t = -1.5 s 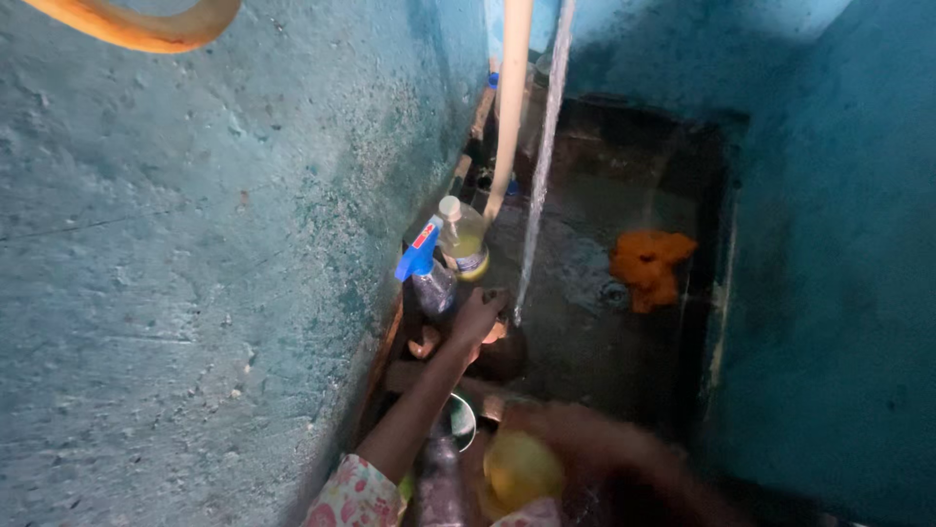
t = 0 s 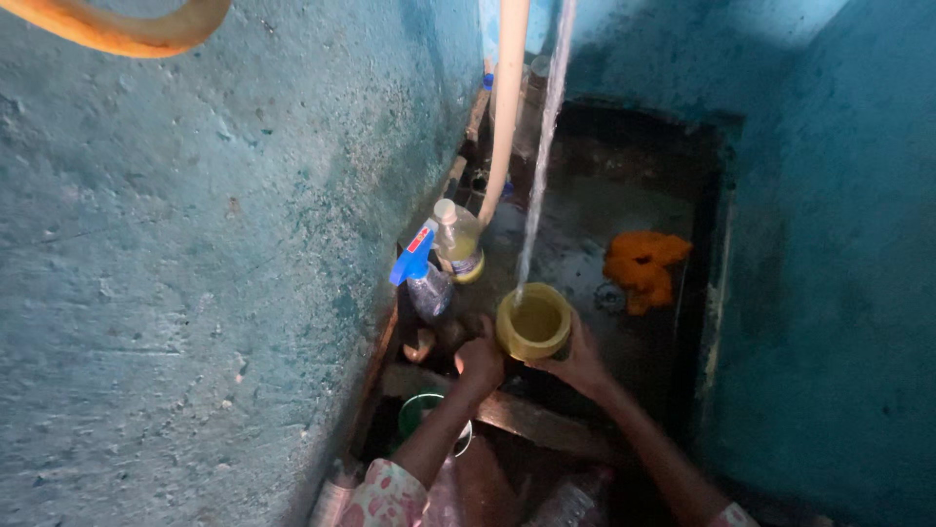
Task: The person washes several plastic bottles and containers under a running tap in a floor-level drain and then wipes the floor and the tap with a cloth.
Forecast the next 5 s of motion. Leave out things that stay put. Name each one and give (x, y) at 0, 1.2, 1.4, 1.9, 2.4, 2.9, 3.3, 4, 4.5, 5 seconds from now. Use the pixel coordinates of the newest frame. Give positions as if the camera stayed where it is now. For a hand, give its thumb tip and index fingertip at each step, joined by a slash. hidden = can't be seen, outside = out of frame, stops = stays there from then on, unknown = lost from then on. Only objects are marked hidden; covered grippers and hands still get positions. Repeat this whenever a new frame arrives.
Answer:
yellow plastic jar: (534, 322) (530, 316) (511, 312) (506, 312) stops
clear spray bottle with blue trigger: (424, 280) (424, 280) (424, 280) (424, 280) (424, 280) (424, 280) (424, 280) (429, 281) (448, 287) (442, 284)
left hand: (494, 359)/(481, 313) (484, 328)/(470, 297) (478, 330)/(463, 297) (482, 343)/(467, 300) (496, 347)/(479, 298) (494, 345)/(478, 298) (487, 350)/(478, 308) (445, 284)/(409, 293) (463, 294)/(439, 298) (460, 307)/(430, 297)
right hand: (530, 361)/(558, 301) (530, 355)/(548, 297) (516, 352)/(532, 290) (512, 353)/(531, 285) (511, 350)/(535, 279) (505, 348)/(534, 283) stops

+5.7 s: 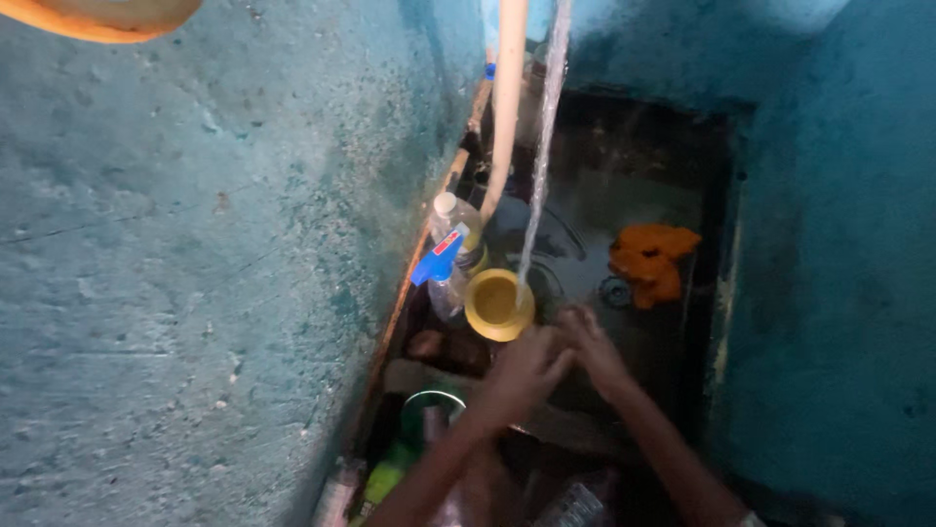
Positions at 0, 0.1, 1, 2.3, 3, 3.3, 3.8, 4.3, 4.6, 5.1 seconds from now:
crumpled brownish plastic bag: hidden hidden (566, 326) hidden (585, 345) (617, 330) (630, 335) (577, 353) (577, 361) (597, 365)
left hand: (571, 358)/(567, 342) (592, 350)/(584, 326) (568, 340)/(570, 345) (568, 345)/(573, 360) (570, 349)/(563, 328) (568, 356)/(560, 347) (571, 337)/(583, 341) (568, 348)/(563, 322) (566, 355)/(562, 323) (561, 364)/(547, 330)
right hand: (569, 315)/(567, 299) (604, 318)/(571, 319) (581, 312)/(577, 297) (610, 284)/(606, 315) (612, 314)/(610, 313) (681, 292)/(689, 287) (666, 289)/(622, 283) (631, 315)/(637, 302) (605, 351)/(617, 312) (628, 336)/(615, 302)

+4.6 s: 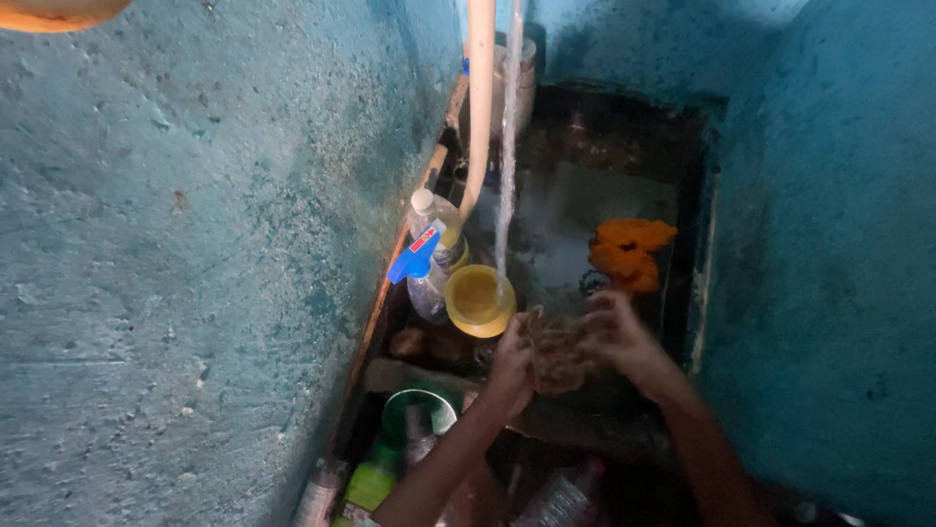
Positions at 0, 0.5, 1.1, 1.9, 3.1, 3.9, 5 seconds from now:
crumpled brownish plastic bag: (556, 353) (575, 356) (534, 389) (546, 413) (553, 387) (556, 380) (588, 343)
left hand: (544, 348)/(541, 315) (540, 357)/(526, 323) (502, 338)/(514, 336) (547, 371)/(523, 340) (528, 350)/(535, 336) (520, 352)/(520, 334) (558, 386)/(569, 367)
right hand: (583, 341)/(594, 303) (604, 327)/(591, 293) (609, 300)/(609, 292) (582, 290)/(607, 264) (614, 294)/(624, 277) (575, 355)/(574, 345) (629, 323)/(625, 316)

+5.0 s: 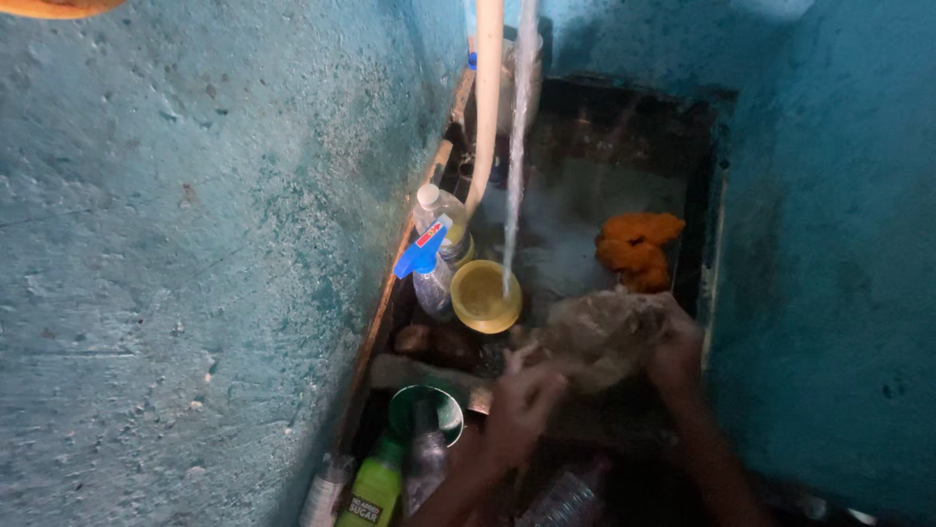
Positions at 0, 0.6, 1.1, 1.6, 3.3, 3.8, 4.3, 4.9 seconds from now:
yellow plastic jar: (487, 296) (487, 296) (487, 296) (487, 296) (487, 296) (487, 296) (491, 267) (573, 214)
crumpled brownish plastic bag: (597, 338) (579, 353) (566, 350) (557, 357) (552, 368) (537, 363) (527, 354) (534, 344)
left hand: (567, 381)/(577, 362) (572, 369)/(555, 332) (555, 375)/(534, 334) (541, 367)/(523, 328) (551, 367)/(531, 339) (530, 364)/(511, 328) (534, 359)/(509, 326) (545, 354)/(515, 315)
right hand: (638, 318)/(634, 311) (610, 358)/(603, 357) (665, 325)/(656, 328) (594, 395)/(587, 347) unknown

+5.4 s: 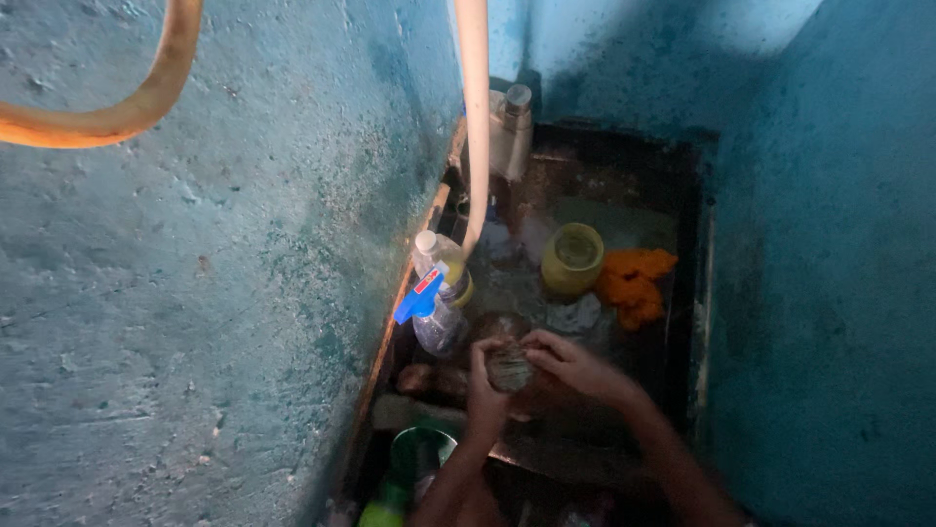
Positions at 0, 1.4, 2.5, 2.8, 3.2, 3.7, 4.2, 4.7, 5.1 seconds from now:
crumpled brownish plastic bag: (524, 375) (514, 374) (522, 368) (515, 359) (512, 353) (518, 353) (519, 355) (546, 354) (532, 359)
left hand: (532, 379)/(504, 346) (474, 346)/(520, 337) (463, 336)/(520, 329) (469, 344)/(525, 339) (526, 346)/(535, 350) (506, 335)/(519, 343) (511, 353)/(517, 359) (534, 381)/(528, 362) (530, 376)/(523, 375)
right hand: (526, 354)/(516, 353) (506, 407)/(517, 341) (559, 402)/(546, 368) (522, 389)/(511, 371) (539, 388)/(555, 351) (560, 376)/(551, 359) (579, 362)/(573, 366) (563, 336)/(555, 335) (548, 375)/(543, 368)

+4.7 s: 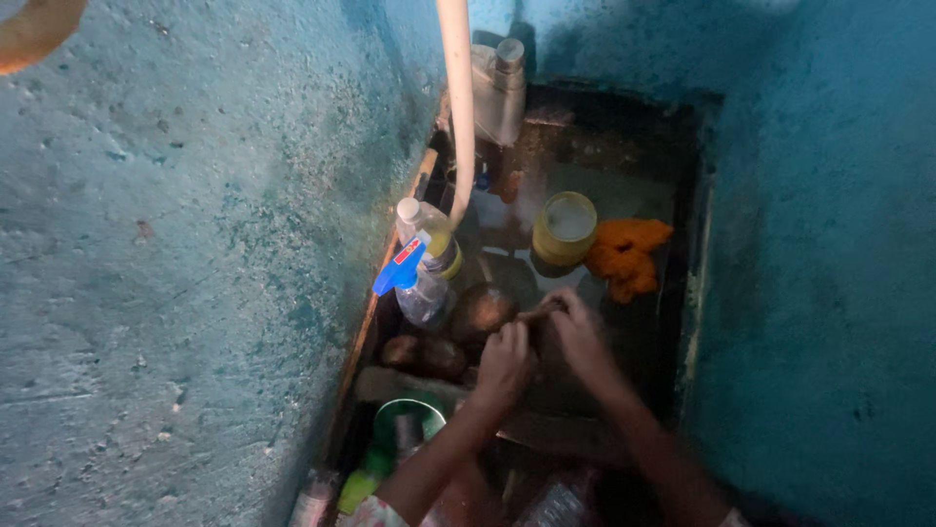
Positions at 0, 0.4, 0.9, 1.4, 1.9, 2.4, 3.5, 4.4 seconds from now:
crumpled brownish plastic bag: (535, 325) (521, 330) (542, 350) (543, 340) (526, 346) (524, 344) (528, 335) (530, 343)
left hand: (523, 352)/(518, 333) (519, 348)/(512, 346) (537, 386)/(537, 375) (528, 360)/(521, 362) (527, 349)/(536, 353) (527, 356)/(536, 348) (527, 362)/(534, 359) (516, 361)/(520, 339)
right hand: (553, 308)/(545, 306) (537, 347)/(532, 340) (575, 334)/(561, 322) (562, 333)/(555, 320) (553, 373)/(544, 356) (555, 359)/(547, 347) (536, 364)/(530, 306) (539, 362)/(544, 310)

